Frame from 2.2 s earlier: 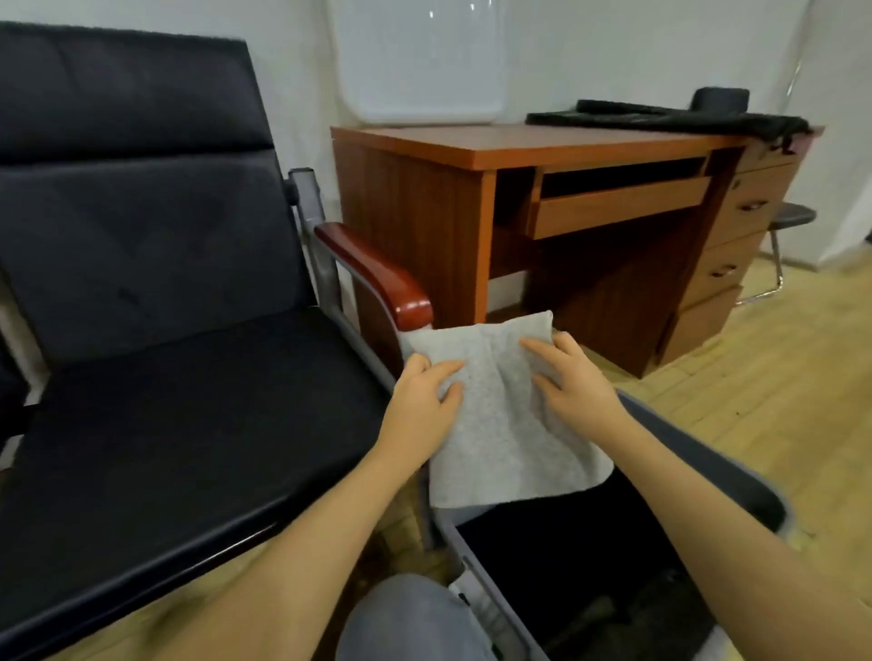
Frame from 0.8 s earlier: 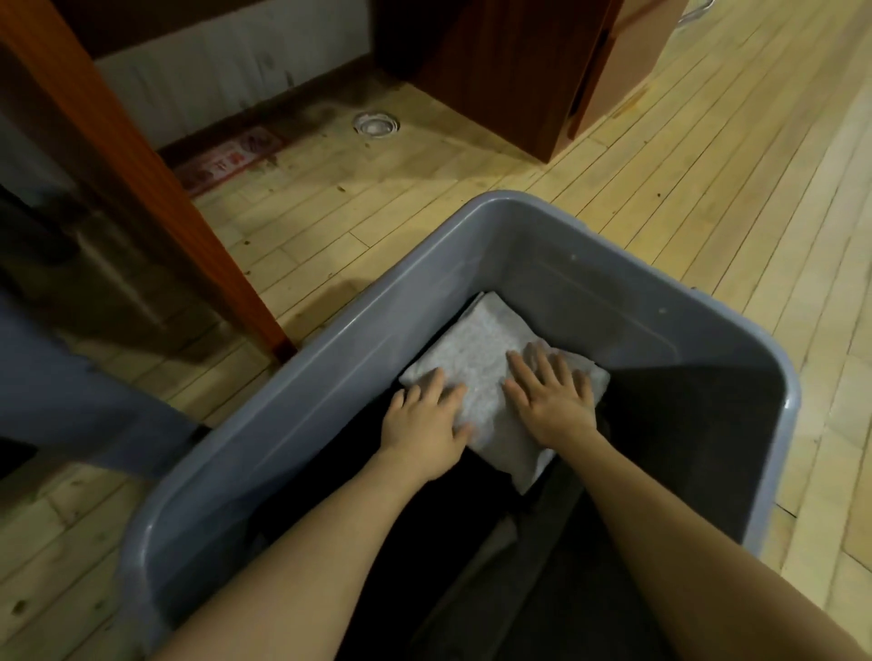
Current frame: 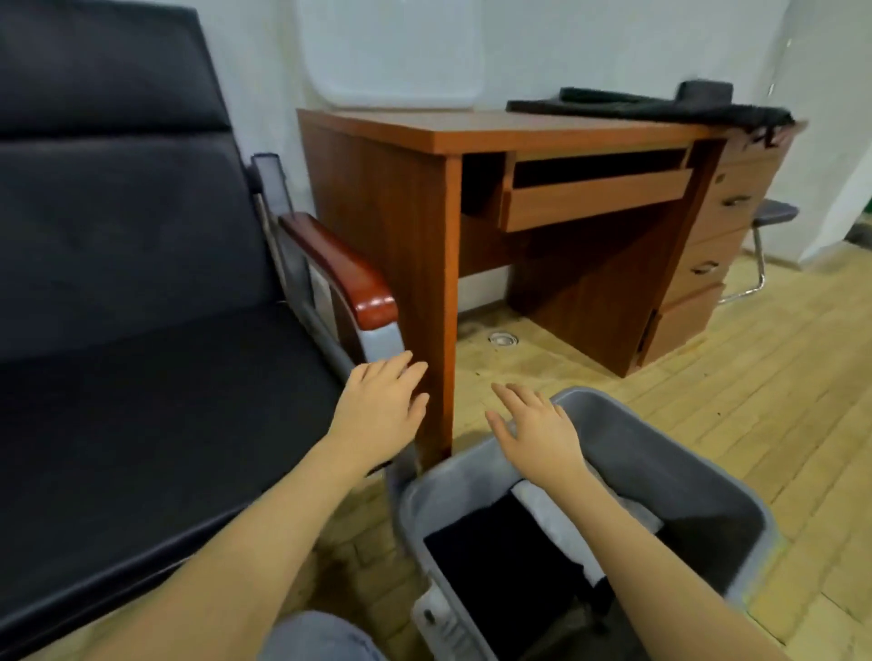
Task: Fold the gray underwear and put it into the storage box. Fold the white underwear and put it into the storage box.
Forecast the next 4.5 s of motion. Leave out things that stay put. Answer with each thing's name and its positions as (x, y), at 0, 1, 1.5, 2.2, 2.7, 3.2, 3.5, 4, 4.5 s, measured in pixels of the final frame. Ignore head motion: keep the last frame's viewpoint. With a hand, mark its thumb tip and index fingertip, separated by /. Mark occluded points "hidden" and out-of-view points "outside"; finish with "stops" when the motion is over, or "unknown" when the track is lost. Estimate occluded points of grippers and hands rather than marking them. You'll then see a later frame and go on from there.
white undershirt: hidden outside outside outside outside outside outside (37, 522) (120, 524)
left hand: (426, 393)/(426, 359) outside outside outside outside outside outside outside (64, 512)/(69, 479)
right hand: (489, 407)/(492, 377) outside outside outside outside outside outside (157, 359)/(151, 378) (169, 453)/(173, 426)

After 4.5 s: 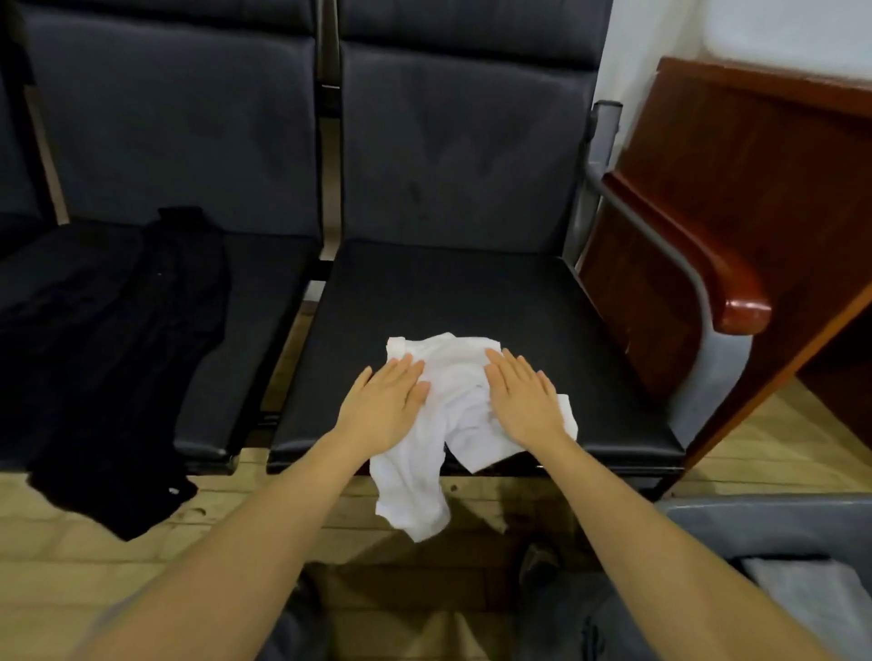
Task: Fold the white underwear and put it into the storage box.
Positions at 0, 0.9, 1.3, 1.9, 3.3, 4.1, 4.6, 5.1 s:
white undershirt: (447, 409) (426, 391) (443, 384) (439, 398) (436, 403) (431, 412) (422, 412) (427, 417)
left hand: (423, 381)/(420, 355) (382, 366)/(389, 353) (379, 326)/(389, 321) (386, 391)/(388, 385) (322, 395)/(336, 387) (325, 354)/(334, 349) (339, 308)/(347, 306) (386, 318)/(397, 329)
right hand: (494, 369)/(492, 346) (435, 358)/(434, 358) (481, 321)/(479, 321) (431, 390)/(433, 386) (412, 411)/(405, 413) (408, 378)/(404, 367) (456, 347)/(456, 331) (470, 342)/(465, 326)

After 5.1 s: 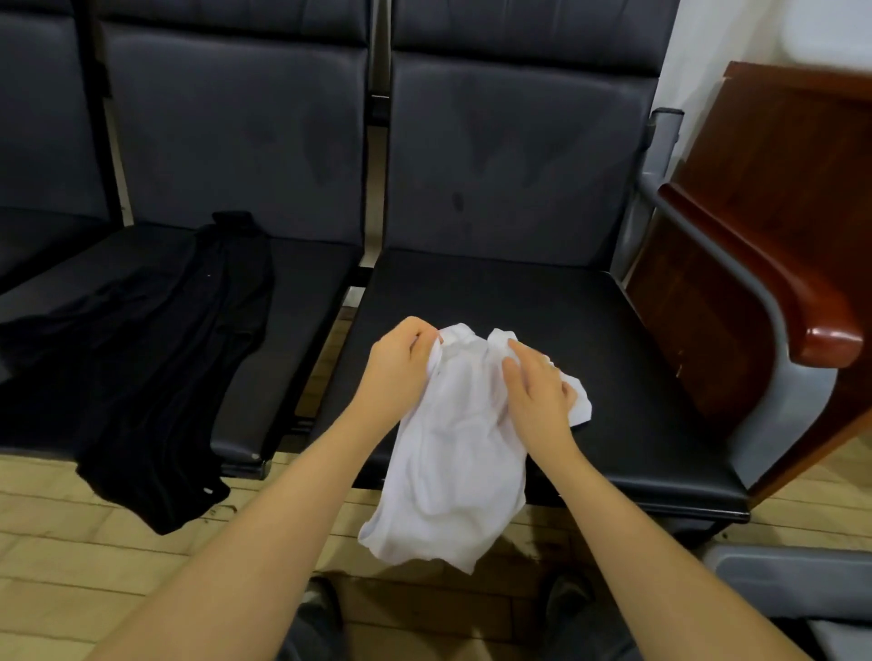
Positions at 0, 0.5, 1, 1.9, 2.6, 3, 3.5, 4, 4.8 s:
white undershirt: (463, 436) (486, 440) (495, 401) (483, 432) (518, 447) (516, 438) (518, 447) (514, 448) (507, 450)
left hand: (425, 330)/(436, 342) (530, 398)/(504, 376) (488, 319)/(486, 328) (516, 392)/(506, 380) (530, 441)/(518, 450) (493, 400)/(486, 412) (500, 459)/(481, 460) (505, 457)/(493, 455) (480, 451)/(471, 453)
right hand: (512, 359)/(507, 342) (545, 353)/(537, 357) (607, 322)/(603, 320) (570, 359)/(565, 363) (630, 400)/(622, 390) (650, 387)/(646, 377) (652, 414)/(635, 404) (617, 476)/(608, 447) (604, 488)/(592, 459)

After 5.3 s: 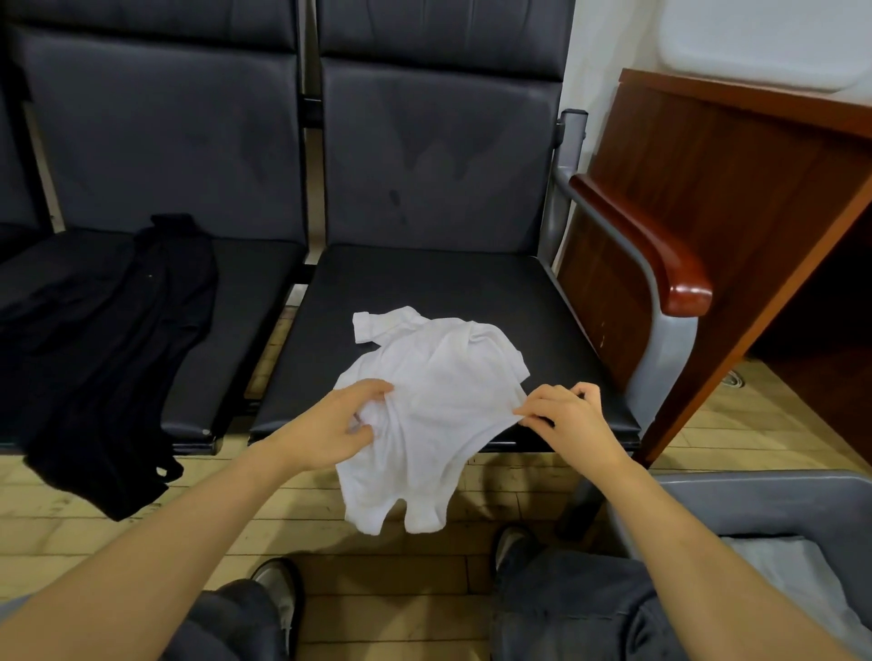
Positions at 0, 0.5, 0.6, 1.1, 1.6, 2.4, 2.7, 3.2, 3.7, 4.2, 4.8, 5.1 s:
white undershirt: (429, 406) (418, 412) (416, 416) (443, 352) (492, 294) (480, 356) (478, 358) (470, 396) (482, 435) (442, 418) (432, 432) (433, 429)
left hand: (372, 427)/(395, 387) (372, 398)/(376, 394) (365, 370)/(370, 369) (353, 142)/(366, 127) outside (358, 181)/(336, 170) (317, 119)/(313, 148) (348, 205)/(317, 179) (288, 236)/(279, 235) (336, 310)/(325, 310) (367, 347)/(367, 338) (355, 341)/(359, 344)
right hand: (522, 412)/(513, 410) (511, 407)/(501, 406) (507, 397)/(499, 393) (576, 156)/(549, 148) outside (664, 186)/(672, 179) (713, 180)/(705, 181) (683, 209)/(692, 223) (701, 243)/(698, 242) (545, 306)/(546, 308) (515, 345)/(512, 345) (510, 348)/(504, 348)

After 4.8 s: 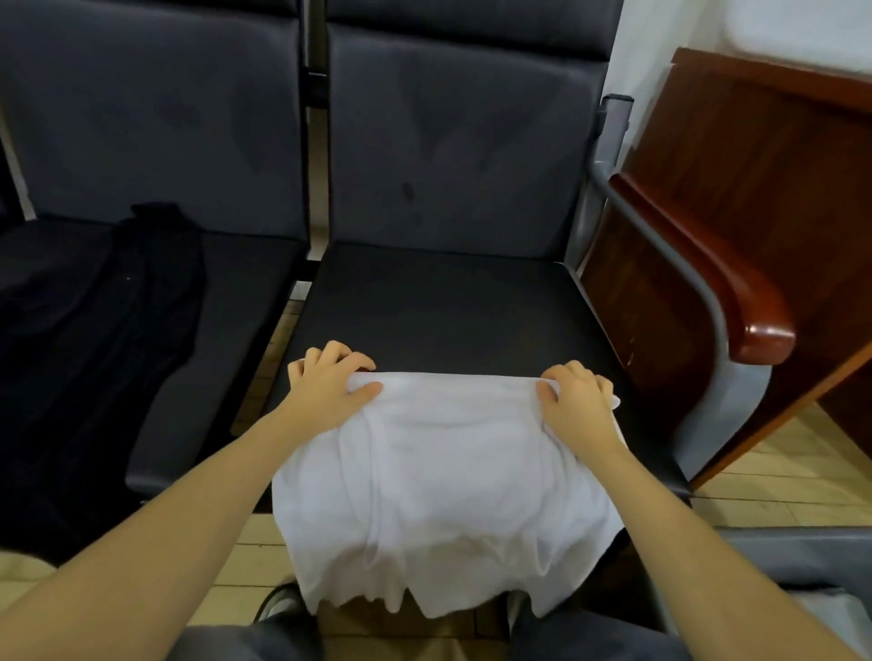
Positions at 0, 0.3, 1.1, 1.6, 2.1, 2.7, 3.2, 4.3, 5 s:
white undershirt: (447, 480) (448, 479) (458, 351) (463, 397) (457, 414) (457, 416) (458, 417) (463, 432) (459, 426)
left hand: (374, 378)/(374, 365) (360, 371)/(364, 374) (381, 194)/(378, 198) (370, 289)/(366, 291) (390, 460)/(363, 433) (337, 438)/(343, 422) (320, 460)/(326, 449) (246, 523)/(268, 526) (339, 404)/(342, 381)
right hand: (546, 379)/(541, 378) (540, 384)/(532, 381) (552, 215)/(546, 215) (553, 312)/(547, 309) (530, 466)/(555, 449) (533, 514)/(555, 459) (571, 493)/(570, 489) (629, 485)/(609, 478) (556, 426)/(580, 388)

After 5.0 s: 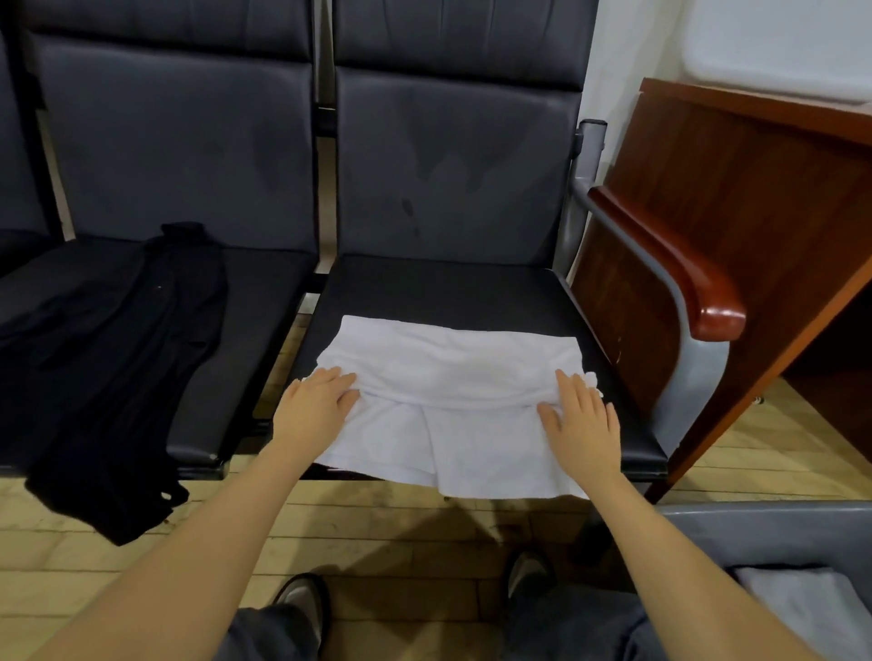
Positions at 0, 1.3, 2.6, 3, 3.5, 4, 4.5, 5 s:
white undershirt: (456, 405) (455, 402) (465, 412) (466, 412) (460, 408) (445, 378) (439, 373) (446, 374)
left hand: (349, 386)/(352, 368) (333, 398)/(321, 400) (320, 454)/(325, 450) (326, 410)/(315, 391) (361, 394)/(357, 382) (369, 358)/(361, 329) (339, 364)/(343, 359) (318, 313)/(326, 309)
right hand: (543, 403)/(564, 370) (571, 397)/(584, 400) (413, 464)/(410, 456) (413, 472)/(415, 449) (441, 398)/(449, 368) (433, 361)/(434, 344) (521, 370)/(516, 366) (534, 339)/(529, 341)

